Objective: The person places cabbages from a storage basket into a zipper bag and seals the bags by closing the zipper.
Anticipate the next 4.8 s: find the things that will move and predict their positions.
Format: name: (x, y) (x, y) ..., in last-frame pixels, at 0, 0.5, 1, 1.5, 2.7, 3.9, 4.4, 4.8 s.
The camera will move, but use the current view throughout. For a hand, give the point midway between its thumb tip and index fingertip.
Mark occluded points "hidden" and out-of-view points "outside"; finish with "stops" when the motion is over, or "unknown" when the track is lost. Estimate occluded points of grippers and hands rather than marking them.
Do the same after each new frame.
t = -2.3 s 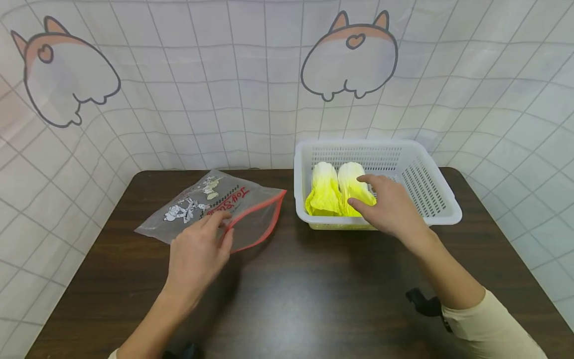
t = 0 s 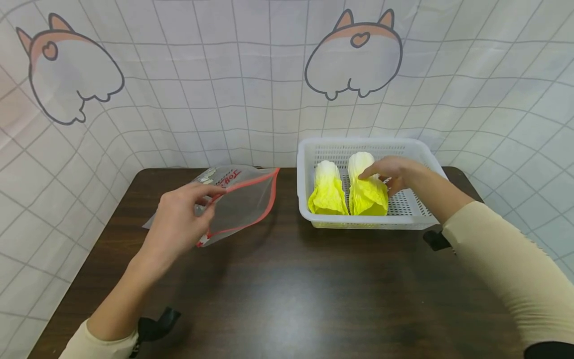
yellow and white napa cabbage: (366, 185) (375, 180) (378, 174) (365, 177) (298, 222) (271, 210) (263, 205) (264, 204)
right hand: (362, 174) (370, 165) (371, 156) (354, 161) (288, 203) (267, 196) (260, 194) (261, 191)

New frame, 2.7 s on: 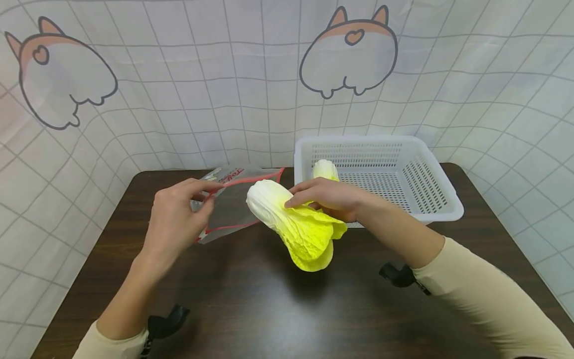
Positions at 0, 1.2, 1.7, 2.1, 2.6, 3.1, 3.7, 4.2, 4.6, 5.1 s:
yellow and white napa cabbage: (294, 222) (267, 211) (258, 206) (260, 205) (256, 198) (253, 199) (249, 195) (251, 195) (248, 195) (246, 200)
left hand: (218, 192) (223, 192) (223, 193) (223, 193) (227, 195) (228, 194) (236, 200) (238, 203) (232, 200) (238, 203)
right hand: (284, 203) (263, 197) (257, 195) (257, 192) (257, 190) (260, 194) (257, 192) (258, 191) (262, 189) (257, 196)

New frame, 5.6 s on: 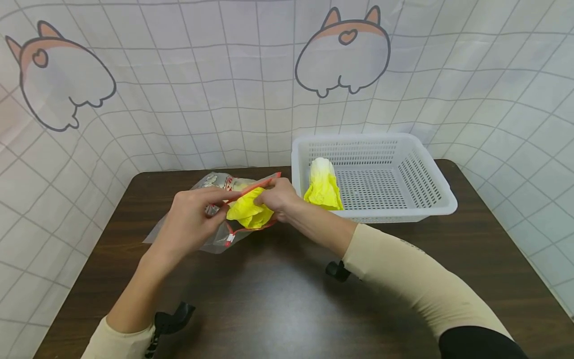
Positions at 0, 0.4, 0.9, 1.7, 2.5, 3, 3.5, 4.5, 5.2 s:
yellow and white napa cabbage: (241, 200) (239, 197) (236, 200) (227, 206) stops
left hand: (235, 201) (234, 202) (229, 201) (216, 197) (216, 193) (215, 192) (209, 190) stops
right hand: (258, 193) (257, 188) (257, 193) (268, 195) (292, 181) (318, 172) (325, 172) (315, 180) (321, 169)

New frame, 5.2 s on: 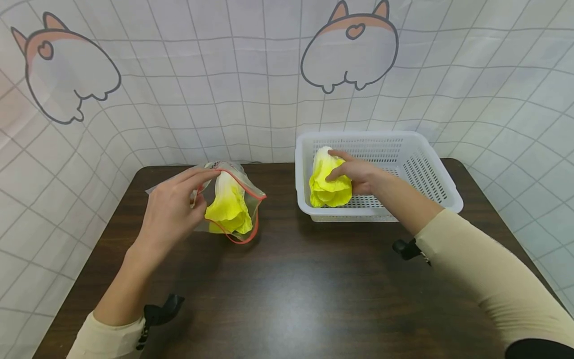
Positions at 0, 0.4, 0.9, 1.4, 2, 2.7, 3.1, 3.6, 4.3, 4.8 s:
clear zipper bag with red seal: (216, 195) (215, 195) (214, 196) (214, 196) (213, 194) (215, 193) (215, 191) (216, 189) (218, 185) (223, 184)
yellow and white napa cabbage: (328, 179) (330, 173) (324, 174) (307, 190) (286, 223) (262, 219) (254, 214) (247, 206) (241, 199) (237, 195)
left hand: (211, 183) (210, 182) (210, 182) (216, 181) (225, 180) (235, 182) (239, 183) (240, 183) (245, 188) (249, 189)
right hand: (325, 166) (325, 160) (319, 160) (303, 178) (281, 212) (257, 209) (253, 206) (249, 204) (248, 201) (247, 193)

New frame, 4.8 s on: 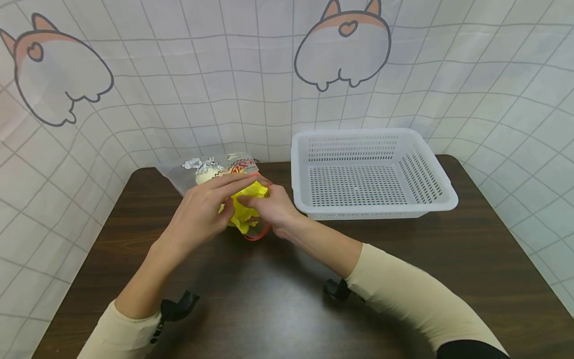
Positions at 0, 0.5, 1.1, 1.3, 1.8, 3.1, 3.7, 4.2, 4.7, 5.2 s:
clear zipper bag with red seal: (217, 183) (221, 182) (222, 182) (226, 181) (227, 181) (231, 185) (234, 180) (235, 185) (236, 192) (236, 191)
yellow and white napa cabbage: (231, 194) (227, 189) (224, 185) (222, 181) (222, 182) (206, 188) stops
left hand: (244, 188) (246, 190) (244, 189) (245, 189) (240, 184) (199, 171) (201, 207) (179, 200) (159, 179) (166, 173)
right hand: (242, 192) (238, 187) (236, 192) (237, 191) (233, 187) (268, 160) (268, 150) (272, 142) (279, 142) (280, 145)

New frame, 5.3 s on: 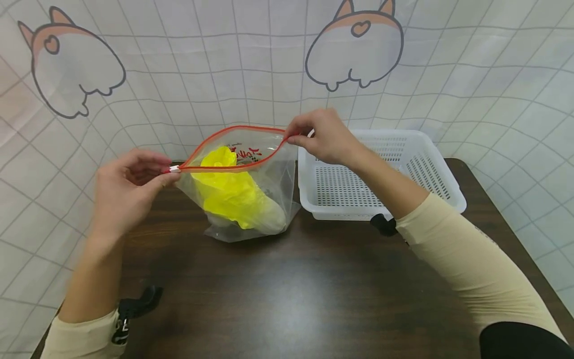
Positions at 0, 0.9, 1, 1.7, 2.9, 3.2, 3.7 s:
clear zipper bag with red seal: (244, 187) (247, 193) (246, 194) (244, 194) (245, 193) (243, 193) (232, 197)
left hand: (177, 169) (187, 170) (189, 170) (187, 169) (190, 170) (184, 172) (149, 177)
right hand: (287, 143) (238, 150) (221, 156) (194, 174) (207, 169) (207, 172) (245, 158)

